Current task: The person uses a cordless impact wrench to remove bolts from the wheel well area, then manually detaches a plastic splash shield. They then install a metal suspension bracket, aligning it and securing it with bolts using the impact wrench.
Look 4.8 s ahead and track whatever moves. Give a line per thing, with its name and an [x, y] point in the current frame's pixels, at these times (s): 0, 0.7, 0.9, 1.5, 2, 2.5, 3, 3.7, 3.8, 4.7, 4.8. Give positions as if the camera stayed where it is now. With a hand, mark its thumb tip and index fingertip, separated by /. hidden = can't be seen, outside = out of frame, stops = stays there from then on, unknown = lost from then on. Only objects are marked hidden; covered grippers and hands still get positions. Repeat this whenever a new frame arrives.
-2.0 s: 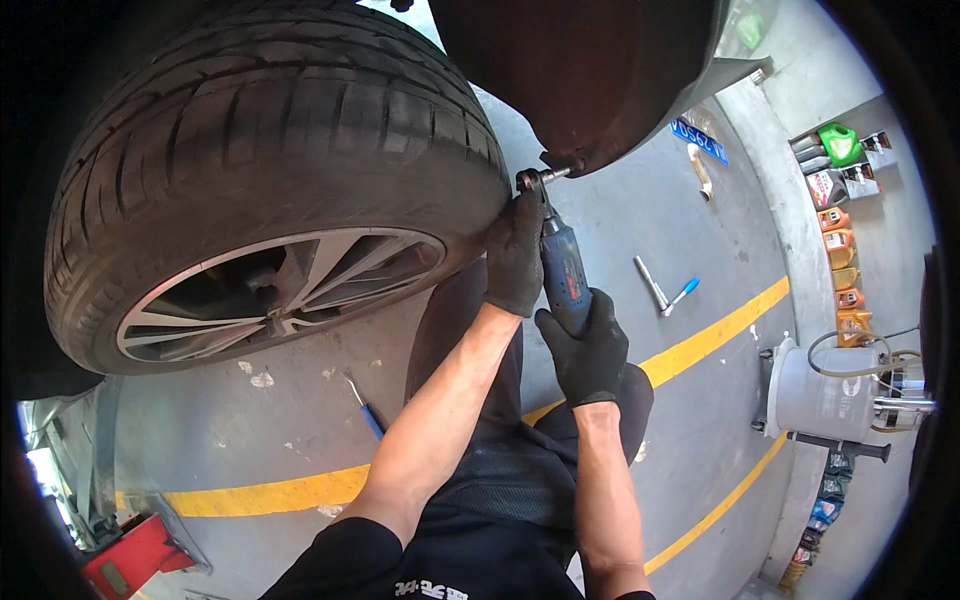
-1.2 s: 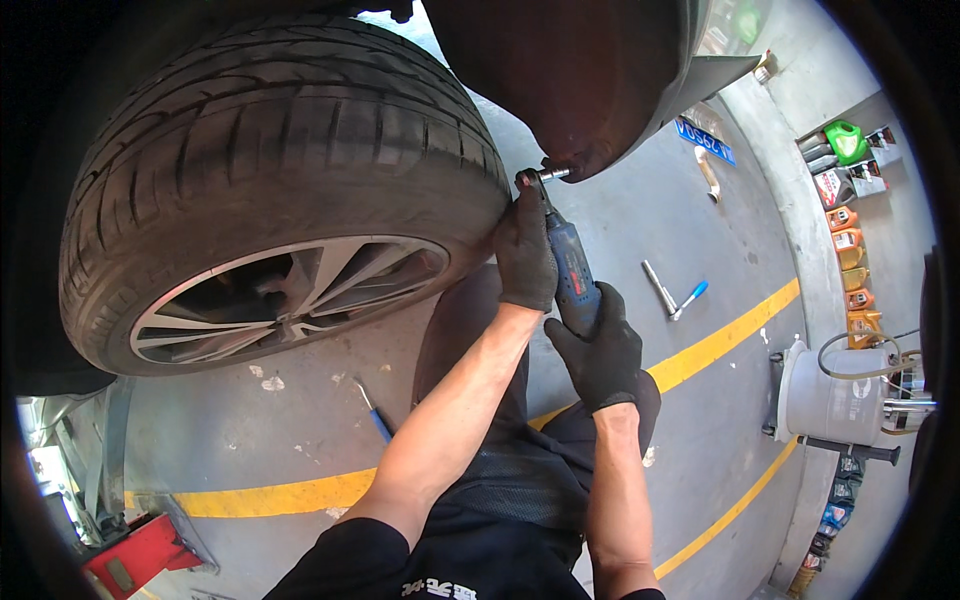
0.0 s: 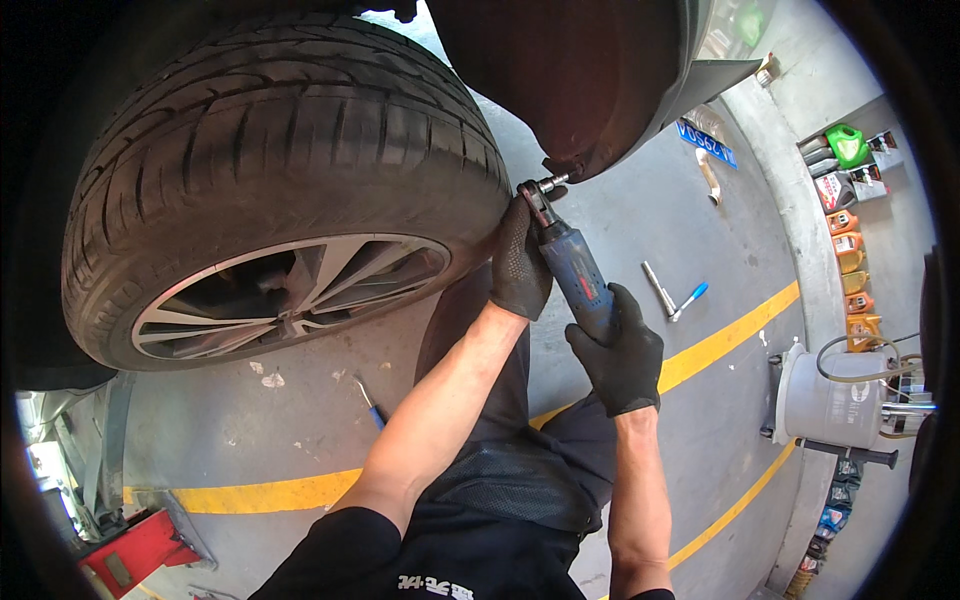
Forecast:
blue cordless ratchet wrench: [574, 270] [593, 337] [610, 338] [572, 338] [562, 345] [548, 333] stops
left hand: [513, 196]/[545, 191] [587, 167]/[580, 162] [587, 166]/[580, 160] [573, 166]/[563, 178] [558, 147]/[553, 162] [573, 148]/[568, 154] [611, 317]/[605, 310] [618, 177]/[574, 137] [599, 159]/[569, 129] [592, 135]/[565, 118] [596, 134]/[569, 116]
right hand: [580, 329]/[614, 288] [594, 392]/[622, 345] [600, 386]/[621, 356] [560, 356]/[579, 357] [567, 331]/[585, 321] [562, 322]/[571, 313] [621, 286]/[583, 283] [620, 277]/[605, 274] [619, 282]/[604, 280] [673, 192]/[660, 180] [694, 176]/[680, 166]

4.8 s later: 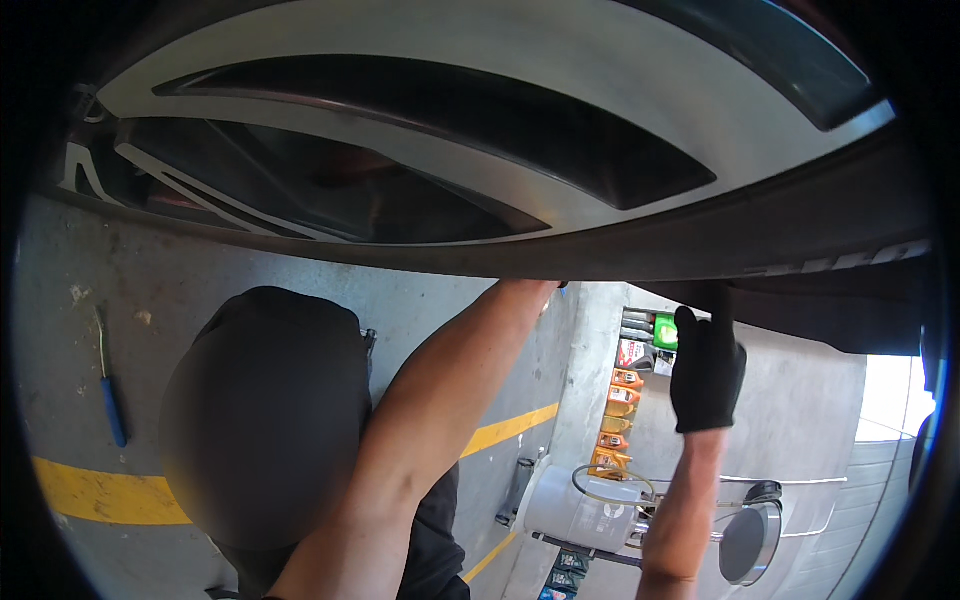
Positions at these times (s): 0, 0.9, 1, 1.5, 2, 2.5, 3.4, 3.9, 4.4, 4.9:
left hand: [604, 226]/[592, 189] [566, 199]/[554, 167] [566, 221]/[560, 183] [568, 178]/[583, 169] [577, 192]/[579, 174] [597, 222]/[593, 197] [630, 302]/[630, 272] [618, 288]/[617, 269] [634, 289]/[637, 272] [622, 284]/[624, 254]
right hand: [684, 332]/[675, 316] [590, 346]/[588, 319] [559, 366]/[564, 349] [620, 300]/[613, 284] [614, 292]/[608, 283] [661, 308]/[662, 297] [644, 307]/[675, 264] [646, 307]/[666, 273] [653, 311]/[673, 260] [650, 312]/[662, 274]

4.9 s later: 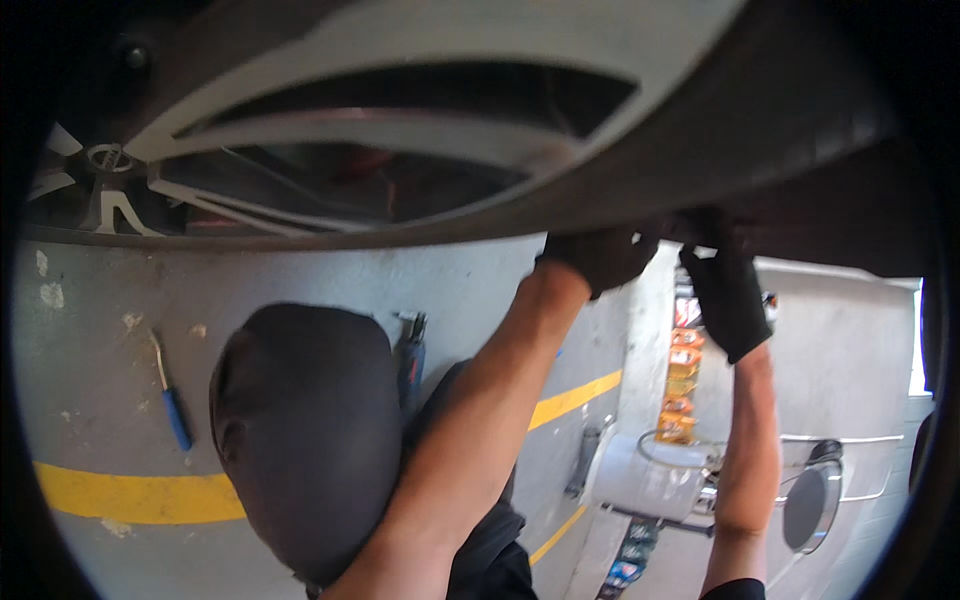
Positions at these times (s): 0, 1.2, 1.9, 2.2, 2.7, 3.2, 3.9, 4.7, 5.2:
left hand: [656, 230]/[654, 198] [588, 123]/[598, 134] [603, 111]/[618, 131] [611, 115]/[628, 143] unknown
right hand: [689, 255]/[695, 214] [462, 398]/[465, 388] [541, 316]/[536, 311] [442, 374]/[437, 369] [441, 396]/[434, 400] [481, 376]/[483, 373] [463, 378]/[463, 382] [469, 378]/[472, 382] [465, 372]/[467, 372]

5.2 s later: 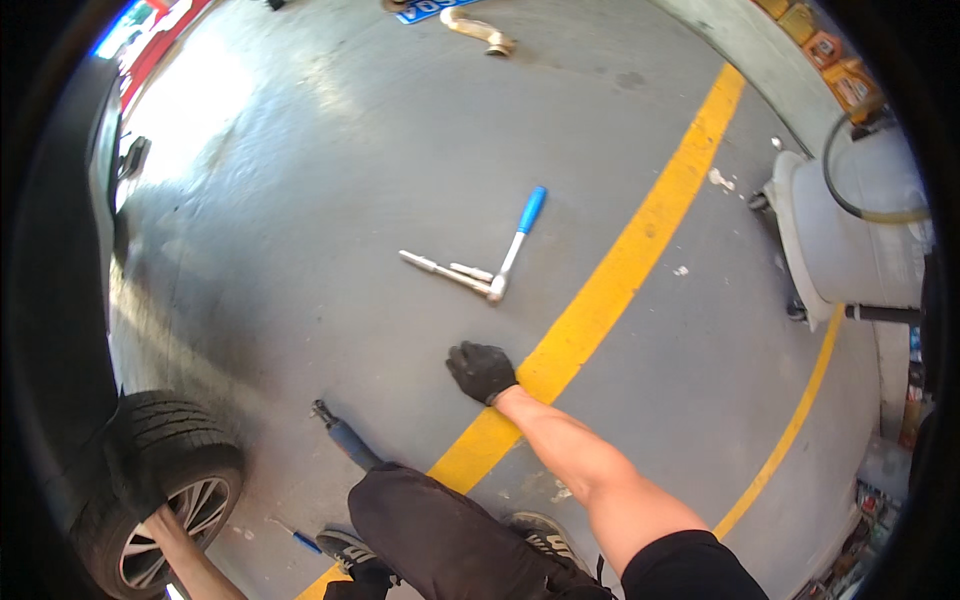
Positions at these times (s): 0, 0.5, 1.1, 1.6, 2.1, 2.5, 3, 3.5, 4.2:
blue cordless ratchet wrench: [351, 441] [351, 441] [351, 441] [351, 441] [417, 425] [299, 519] [294, 526] [271, 503] [251, 563]
left hand: [114, 445]/[112, 425] [112, 442]/[103, 423] [99, 418]/[103, 398] [122, 418]/[117, 402] [285, 424]/[298, 425] [260, 452]/[261, 440] [243, 472]/[233, 453] [296, 460]/[284, 447] [252, 535]/[245, 527]
right hand: [452, 361]/[458, 357] [456, 360]/[454, 352] [471, 339]/[468, 336] [420, 371]/[431, 342] [400, 382]/[412, 373] [340, 494]/[332, 465] [302, 482]/[288, 460] [283, 479]/[272, 464] [320, 529]/[299, 490]

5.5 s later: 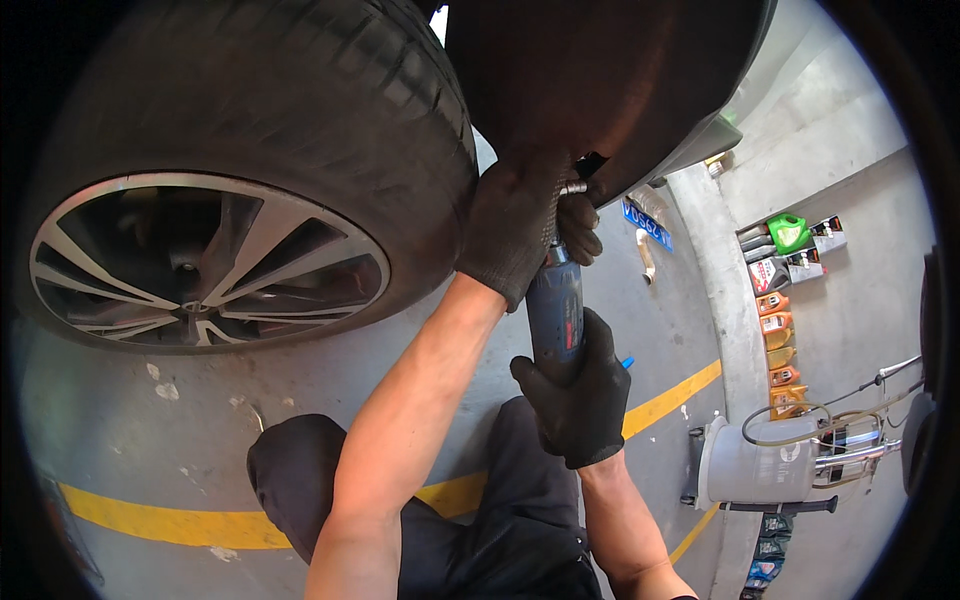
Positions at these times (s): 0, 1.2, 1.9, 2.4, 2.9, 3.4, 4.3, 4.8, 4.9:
blue cordless ratchet wrench: [555, 307] [545, 297] [537, 299] [564, 310] [541, 386] [558, 410] stops
black plastic splash shield: [578, 75] [578, 75] [578, 75] [578, 75] [578, 75] [578, 75] [582, 63] [543, 72] [538, 73]
left hand: [565, 145]/[582, 187] [578, 146]/[594, 167] [573, 155]/[589, 170] [599, 191]/[590, 195] [450, 382]/[440, 376] [484, 211]/[499, 194] [547, 186]/[522, 160] [532, 180]/[504, 161] [527, 182]/[507, 161]
right hand: [524, 364]/[574, 313] [505, 349]/[555, 306] [511, 358]/[556, 313] [567, 362]/[590, 309] [540, 405]/[554, 389] [564, 375]/[580, 350] [549, 339]/[544, 330] [539, 260]/[535, 236] [539, 255]/[533, 233]

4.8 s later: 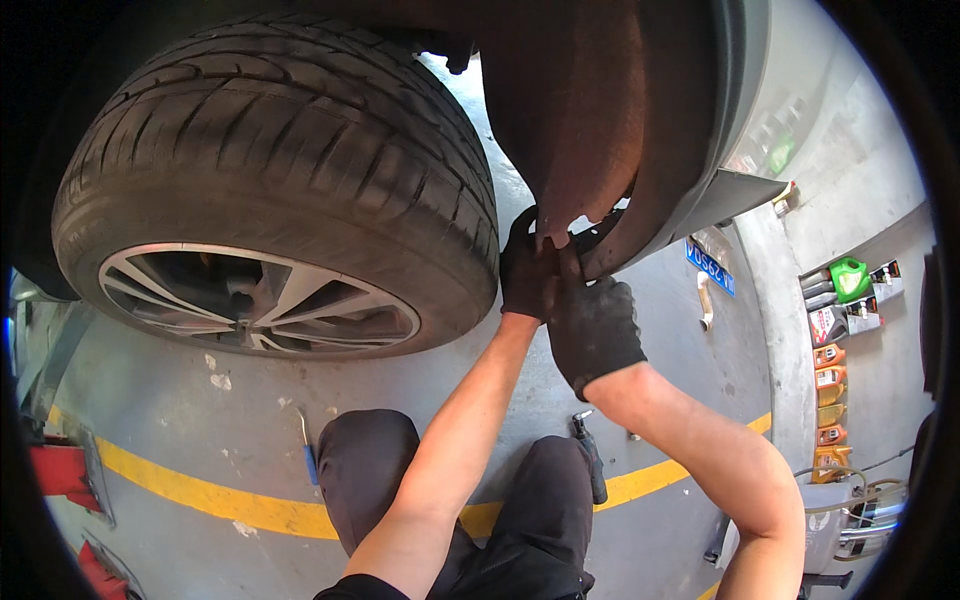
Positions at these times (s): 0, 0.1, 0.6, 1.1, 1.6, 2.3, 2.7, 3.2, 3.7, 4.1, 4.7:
black plastic splash shield: [562, 127] [559, 129] [562, 121] [603, 109] [686, 73] [728, 56] [643, 78] [567, 129] [567, 129] hidden hidden
left hand: [568, 231]/[544, 208] [564, 232]/[548, 209] [557, 241]/[550, 229] [562, 248]/[567, 236] [555, 260]/[557, 245] [555, 258]/[563, 242] [560, 247]/[555, 230] [611, 291]/[609, 252] [603, 274]/[586, 244] [588, 261]/[557, 230] [584, 256]/[547, 231]
right hand: [567, 313]/[564, 289] [568, 307]/[564, 285] [569, 317]/[568, 310] [576, 324]/[578, 324] [593, 342]/[588, 333] [580, 333]/[573, 323] [565, 326]/[555, 311] [540, 325]/[545, 302] [551, 319]/[584, 287] [529, 276]/[575, 255] [560, 282]/[569, 269]

